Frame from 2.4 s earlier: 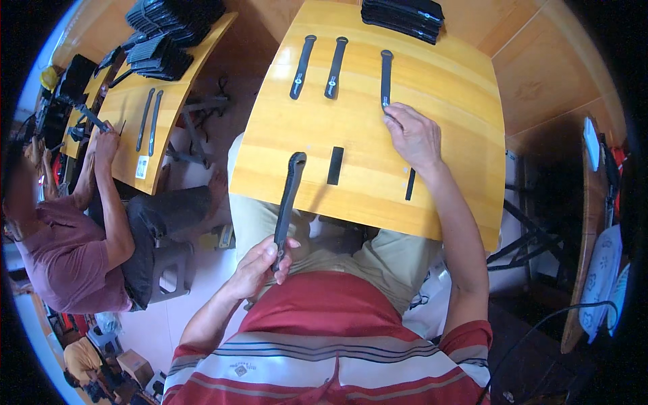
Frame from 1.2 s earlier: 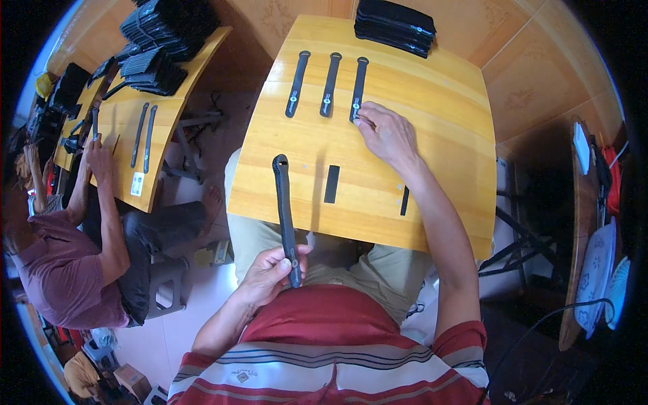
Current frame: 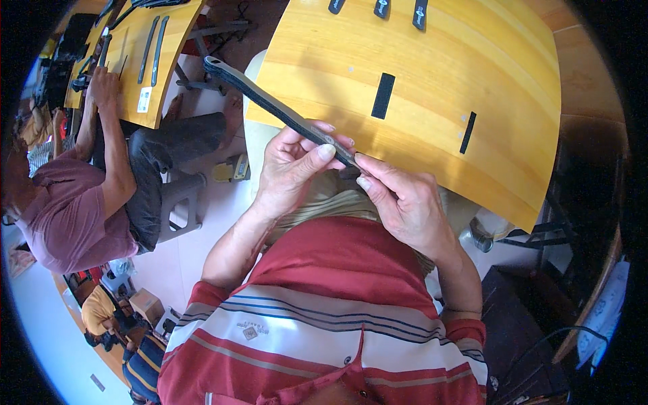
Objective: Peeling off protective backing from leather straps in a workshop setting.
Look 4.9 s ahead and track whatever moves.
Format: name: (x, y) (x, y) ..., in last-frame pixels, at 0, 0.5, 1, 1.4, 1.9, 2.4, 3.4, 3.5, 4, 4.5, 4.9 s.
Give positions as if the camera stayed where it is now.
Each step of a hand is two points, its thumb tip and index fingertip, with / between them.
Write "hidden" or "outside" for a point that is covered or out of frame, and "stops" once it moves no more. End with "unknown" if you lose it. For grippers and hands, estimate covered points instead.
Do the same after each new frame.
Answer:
bundle of black straps: (278, 109) (276, 107) (267, 116) (267, 131) (268, 123) (266, 124) (266, 126) (267, 127) (267, 131) (263, 165) (275, 192)
left hand: (326, 148)/(330, 125) (325, 146)/(329, 123) (325, 149)/(325, 126) (336, 157)/(331, 137) (331, 153)/(326, 133) (332, 153)/(327, 134) (330, 153)/(324, 134) (332, 154)/(326, 135) (334, 156)/(327, 137) (331, 163)/(322, 145) (335, 169)/(328, 151)

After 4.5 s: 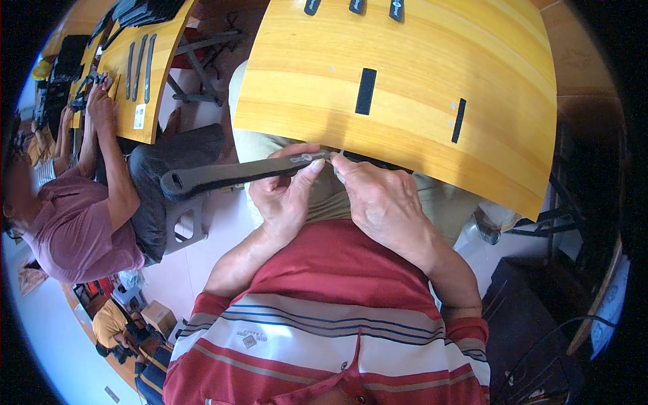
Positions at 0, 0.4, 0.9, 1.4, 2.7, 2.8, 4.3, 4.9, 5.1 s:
bundle of black straps: (251, 171) (265, 197) (249, 165) (271, 205) (270, 137) (271, 136) (353, 128) (290, 144) (294, 148)
left hand: (319, 164)/(308, 146) (324, 169)/(314, 152) (319, 171)/(310, 146) (323, 177)/(314, 157) (333, 174)/(331, 154) (333, 175)/(332, 155) (345, 210)/(354, 193) (322, 212)/(326, 198) (322, 215)/(327, 209)
right hand: (351, 179)/(339, 158) (359, 185)/(345, 159) (351, 182)/(341, 161) (350, 179)/(342, 160) (365, 184)/(348, 163) (364, 185)/(347, 164) (344, 216)/(338, 201) (326, 212)/(321, 202) (326, 214)/(320, 206)

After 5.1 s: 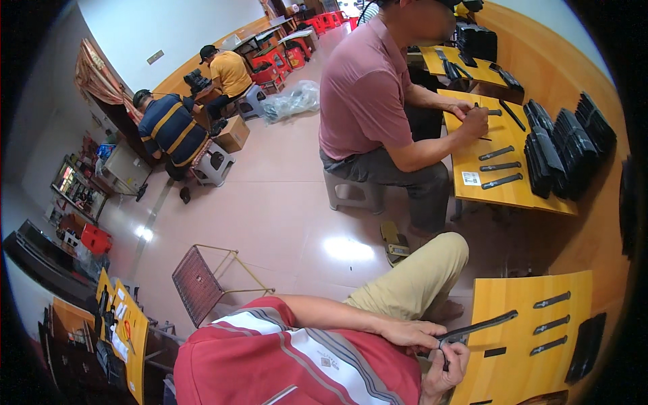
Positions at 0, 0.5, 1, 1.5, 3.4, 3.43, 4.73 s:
bundle of black straps: (478, 326) (450, 349) (468, 344) (469, 340) (501, 324) (501, 324) (494, 316)
black strap with logo: hidden (514, 371) outside (548, 364) (544, 371) stops
left hand: (436, 347)/(434, 347) (419, 345)/(409, 348) (442, 338)/(436, 351) (442, 344)/(442, 356) (475, 359)/(489, 356) (475, 359)/(489, 356) (475, 356)/(483, 352)
right hand: (440, 351)/(445, 346) (517, 378)/(514, 377) outside (525, 370)/(529, 368) (459, 380)/(474, 374) (459, 380)/(474, 374) (455, 376)/(468, 368)

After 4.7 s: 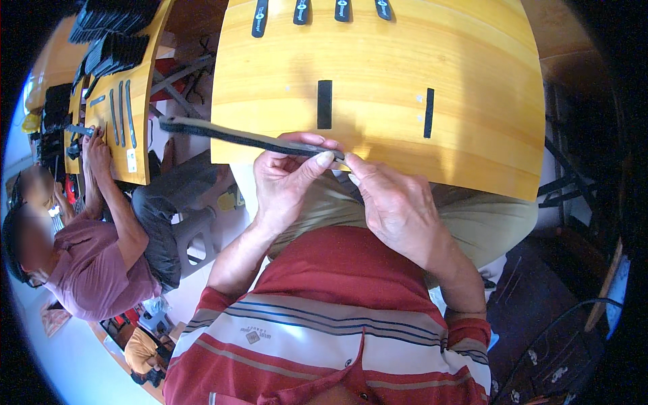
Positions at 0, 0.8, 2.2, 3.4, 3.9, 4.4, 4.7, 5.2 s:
bundle of black straps: (253, 140) (265, 147) (265, 157) (271, 127) (268, 135) (274, 167) (276, 156) (311, 173)
left hand: (327, 158)/(323, 138) (332, 179)/(327, 158) (326, 181)/(334, 167) (324, 168)/(338, 159) (348, 186)/(341, 158) (345, 212)/(343, 183) (344, 216)/(336, 185) (334, 242)/(341, 217)
right hand: (364, 183)/(353, 160) (361, 188)/(352, 166) (365, 195)/(355, 178) (362, 189)/(355, 175) (367, 193)/(356, 174) (377, 213)/(355, 195) (365, 220)/(347, 201) (360, 244)/(343, 234)

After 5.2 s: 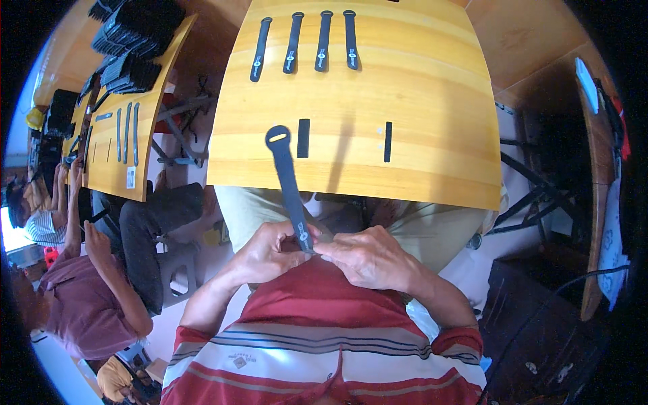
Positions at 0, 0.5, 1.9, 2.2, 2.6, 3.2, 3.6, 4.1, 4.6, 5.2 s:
bundle of black straps: (291, 194) (272, 193) (251, 202) (251, 199) (248, 195) (251, 193) (245, 193) (245, 192) (248, 186) (237, 184)
black strap with logo: hidden hidden (499, 61) (434, 58) (430, 59) (413, 55) (388, 44) (378, 42) (379, 54) (379, 54)
left hand: (310, 257)/(317, 235) (311, 258)/(317, 247) (268, 254)/(275, 254) (273, 251)/(280, 250) (273, 246)/(281, 245) (278, 244)/(286, 238) (278, 243)/(286, 234) (278, 243)/(284, 228) (284, 238)/(290, 222) (294, 221)/(300, 195)
right hand: (333, 257)/(318, 247) (317, 260)/(313, 249) (504, 57)/(505, 51) (417, 86)/(416, 79) (415, 94)/(413, 90) (405, 86)/(411, 79) (384, 78)/(390, 70) (375, 74)/(381, 67) (393, 93)/(394, 83) (317, 222)/(308, 201)

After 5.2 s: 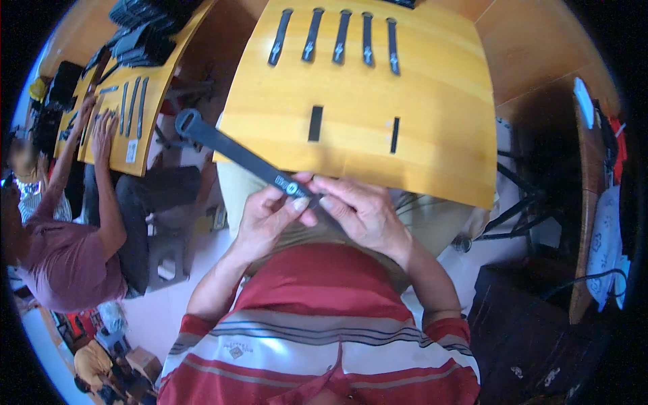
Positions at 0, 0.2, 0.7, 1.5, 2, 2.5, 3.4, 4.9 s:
bundle of black straps: (248, 159) (248, 154) (233, 173) (232, 191) (231, 197) (228, 209) (264, 242) (278, 167)
left hand: (301, 200)/(308, 177) (304, 202)/(307, 179) (300, 210)/(297, 188) (304, 219)/(298, 203) (308, 224)/(300, 207) (308, 222)/(296, 206) (302, 224)/(304, 216) (314, 224)/(317, 208)
right hand: (325, 202)/(319, 181) (330, 206)/(321, 186) (317, 216)/(311, 200) (320, 221)/(311, 205) (320, 224)/(313, 208) (320, 221)/(311, 209) (328, 219)/(325, 218) (327, 226)/(324, 219)

